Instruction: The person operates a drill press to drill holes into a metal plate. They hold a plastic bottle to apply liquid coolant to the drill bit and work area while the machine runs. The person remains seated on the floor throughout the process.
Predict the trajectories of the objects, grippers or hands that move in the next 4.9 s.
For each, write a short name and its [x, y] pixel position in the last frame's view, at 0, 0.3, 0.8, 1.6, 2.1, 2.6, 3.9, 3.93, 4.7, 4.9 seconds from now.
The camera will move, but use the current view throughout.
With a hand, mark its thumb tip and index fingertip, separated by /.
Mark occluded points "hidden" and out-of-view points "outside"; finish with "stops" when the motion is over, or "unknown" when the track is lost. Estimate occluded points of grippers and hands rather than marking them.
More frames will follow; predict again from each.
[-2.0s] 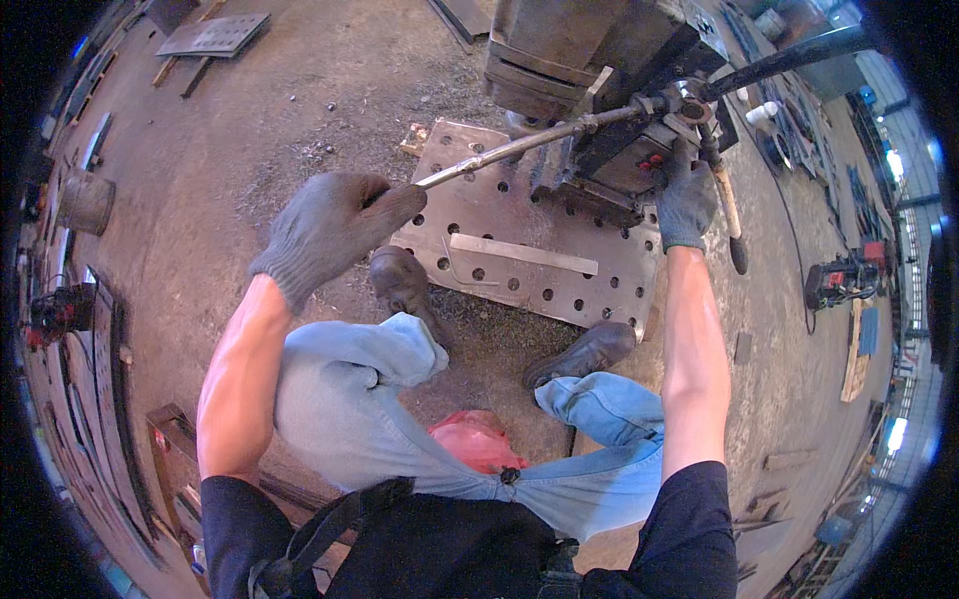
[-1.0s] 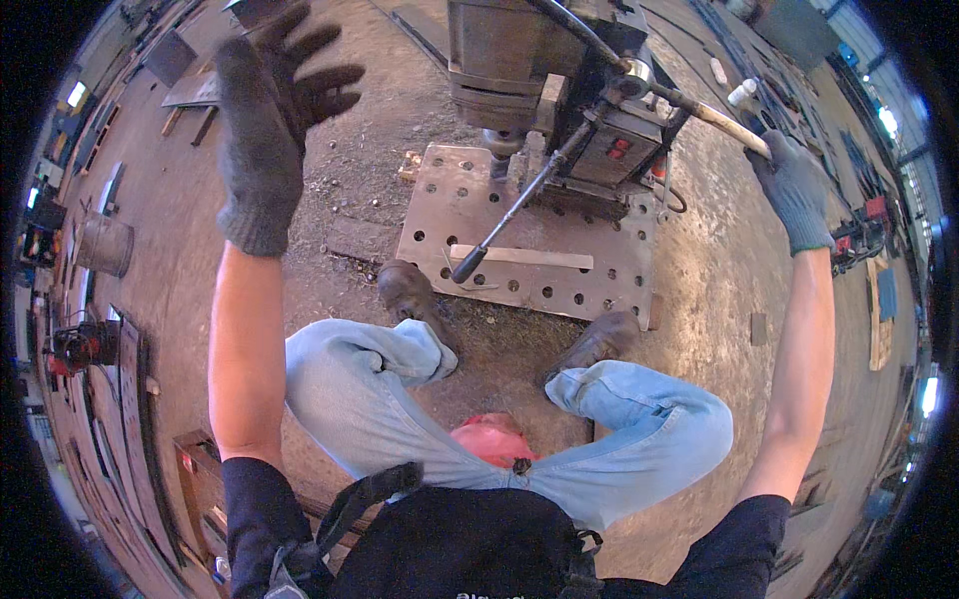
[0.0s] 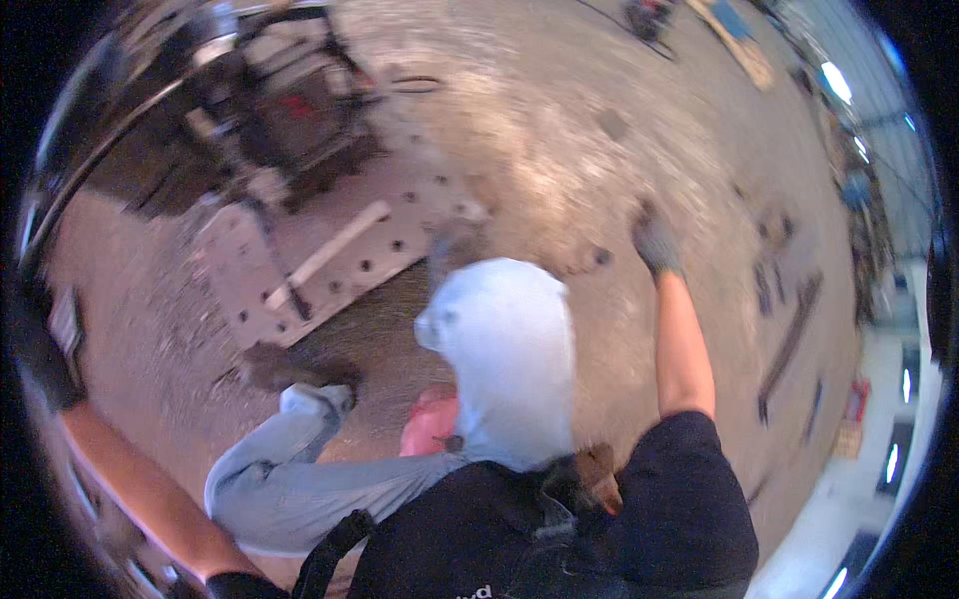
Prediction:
plastic coolant bottle: [575, 261] [575, 261] [575, 261] [419, 261] [431, 276] [390, 264] [413, 268] [417, 271] [387, 263] [395, 265]
three-spoke drill press feed handle: [213, 37] [241, 51] [202, 73] [174, 100] [200, 75] [206, 72] [233, 54] [229, 56] [210, 97] [203, 103]
right hand: [636, 217]/[645, 201] [591, 316]/[604, 307] [619, 253]/[625, 252] [390, 238]/[405, 223] [390, 267]/[406, 247] [374, 254]/[388, 224] [381, 258]/[391, 223] [384, 261]/[394, 230] [374, 253]/[380, 208] [378, 252]/[393, 216]

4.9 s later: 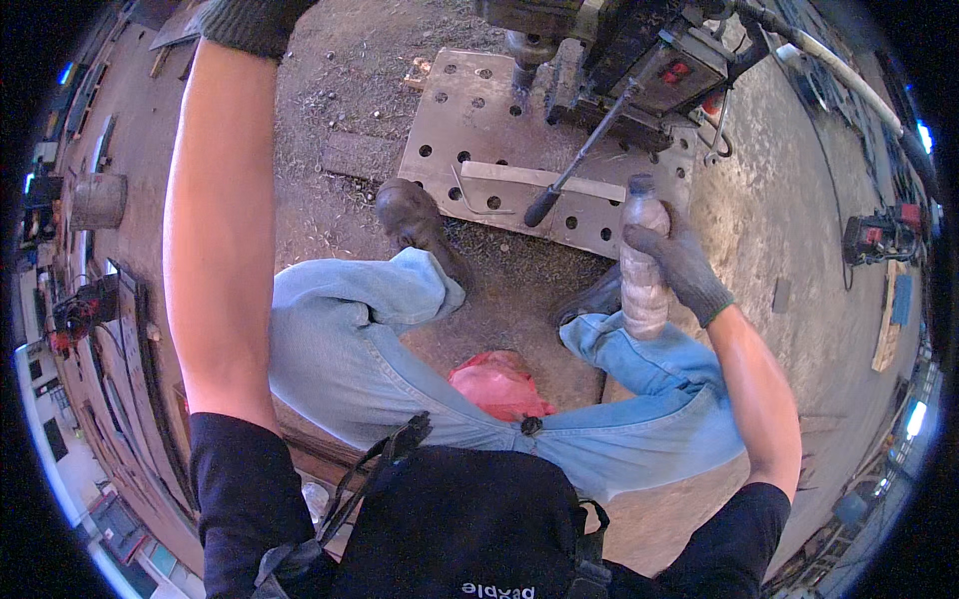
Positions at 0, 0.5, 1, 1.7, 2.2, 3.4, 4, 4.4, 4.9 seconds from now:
plastic coolant bottle: [644, 261] [654, 289] [645, 263] [655, 291] [646, 255] [649, 273] [653, 286] [651, 254] [655, 287]
three-spoke drill press feed handle: [704, 4] [722, 16] [725, 13] [722, 28] [712, 18] [722, 2] [722, 1] [721, 2] outside
right hand: [628, 231]/[641, 209] [630, 243]/[633, 242] [631, 229]/[640, 212] [626, 245]/[633, 236] [634, 223]/[646, 194] [628, 236]/[646, 207] [624, 242]/[633, 228] [636, 225]/[656, 193] [623, 241]/[638, 235]

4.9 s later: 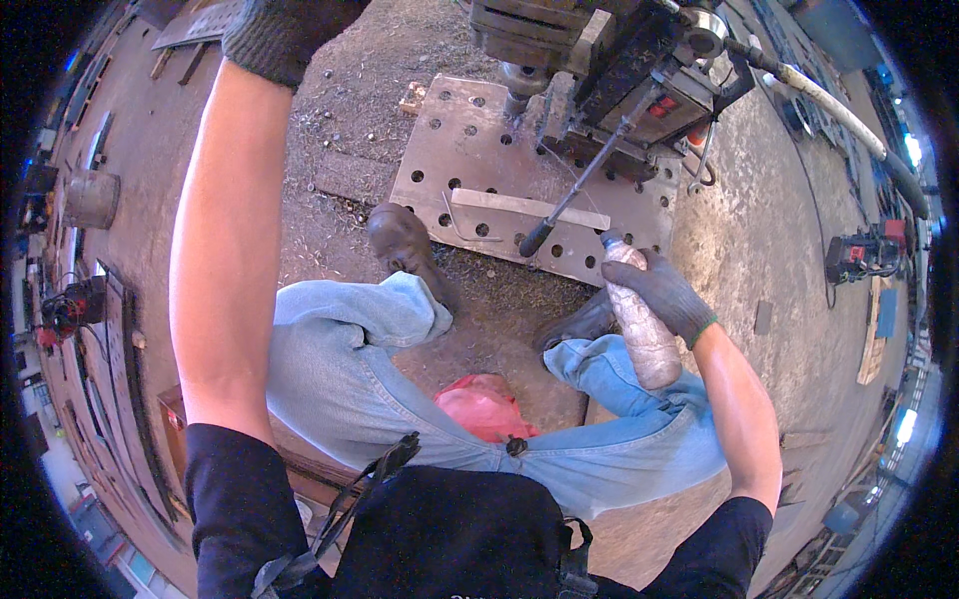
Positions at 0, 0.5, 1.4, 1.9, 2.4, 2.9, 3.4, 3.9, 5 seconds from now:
plastic coolant bottle: [640, 314] [630, 278] [519, 331] [519, 331] [523, 329] [518, 313] [526, 327] [517, 297] [515, 301]
three-spoke drill press feed handle: [703, 33] [705, 36] [661, 98] [693, 48] [704, 46] stops
right hand: [610, 270]/[624, 265] [617, 255]/[640, 220] [522, 260]/[505, 267] [521, 272]/[513, 268] [533, 264]/[517, 266] [515, 273]/[523, 255] [534, 259]/[513, 273] [502, 283]/[534, 245] [504, 275]/[523, 247]

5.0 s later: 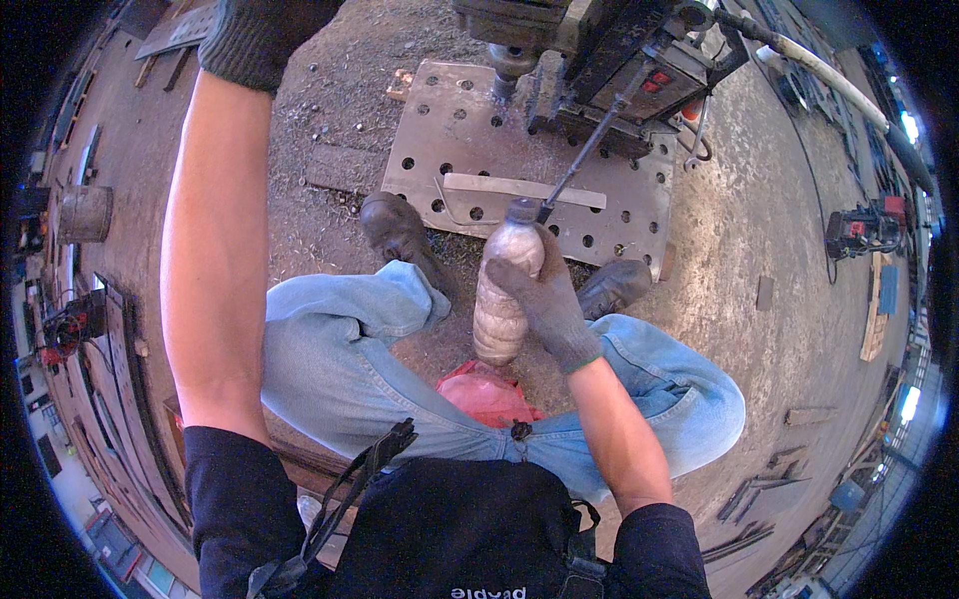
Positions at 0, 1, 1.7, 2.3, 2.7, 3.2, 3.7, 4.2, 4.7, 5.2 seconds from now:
plastic coolant bottle: [508, 285] [516, 279] [515, 313] [508, 296] [516, 310] [503, 292] [516, 312] [509, 296] [513, 307] [519, 309]
right hand: [495, 259]/[514, 228] [521, 246]/[535, 220] [522, 239]/[499, 260] [507, 251]/[514, 229] [526, 237]/[498, 255] [499, 257]/[497, 248] [517, 244]/[497, 260] [515, 245]/[513, 233] [513, 248]/[504, 250] [526, 239]/[506, 254]

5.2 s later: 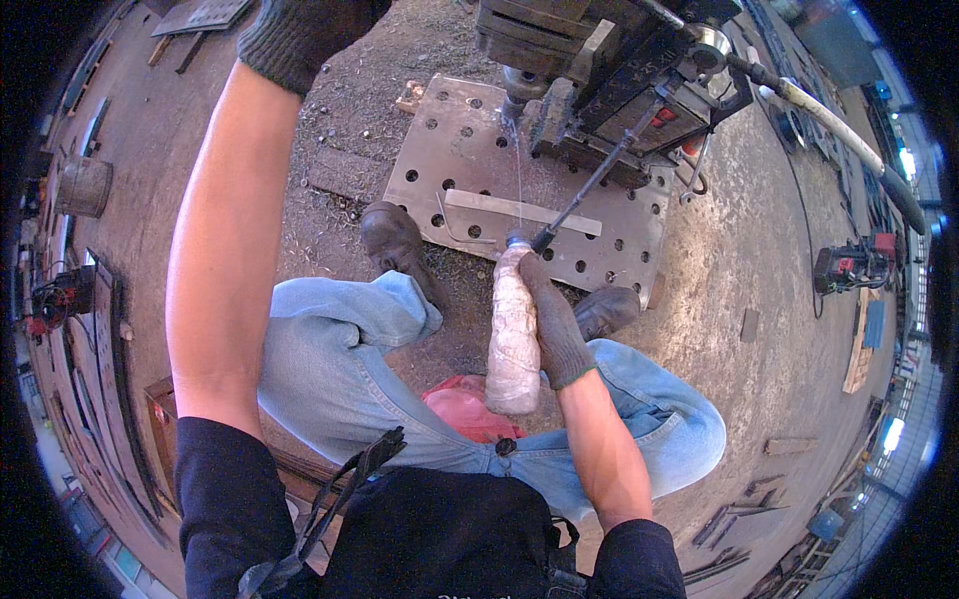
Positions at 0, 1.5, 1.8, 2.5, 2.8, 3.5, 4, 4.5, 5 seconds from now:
plastic coolant bottle: [514, 328] [508, 317] [505, 311] [507, 318] [502, 311] [518, 324] [506, 313] [514, 324] [503, 316]
right hand: [527, 261]/[506, 274] [521, 268]/[514, 256] [493, 287]/[514, 258] [519, 267]/[508, 261] [489, 288]/[511, 256] [528, 259]/[505, 270] [502, 278]/[506, 262] [519, 260]/[501, 272] [484, 285]/[503, 256]

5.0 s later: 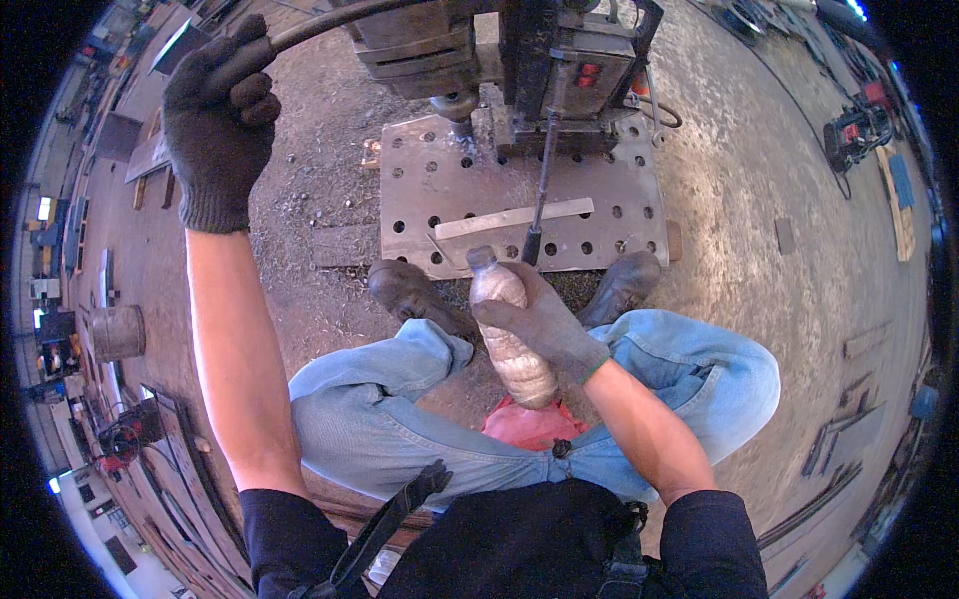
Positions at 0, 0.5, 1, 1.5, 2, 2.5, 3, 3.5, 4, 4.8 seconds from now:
plastic coolant bottle: [511, 329] [523, 334] [512, 322] [517, 331] [523, 329] [513, 329] [528, 331] [512, 322] [534, 334] [516, 325]
three-spoke drill press feed handle: [577, 3] [579, 6] [578, 1] [578, 1] [579, 2] outside outside outside stops
right hand: [478, 309]/[494, 272] [506, 270]/[493, 284] [500, 279]/[497, 267] [500, 279]/[492, 279] [509, 267]/[498, 280] [491, 295]/[497, 274] [511, 271]/[503, 280] [493, 294]/[509, 258] [520, 270]/[510, 288] [496, 294]/[504, 267]

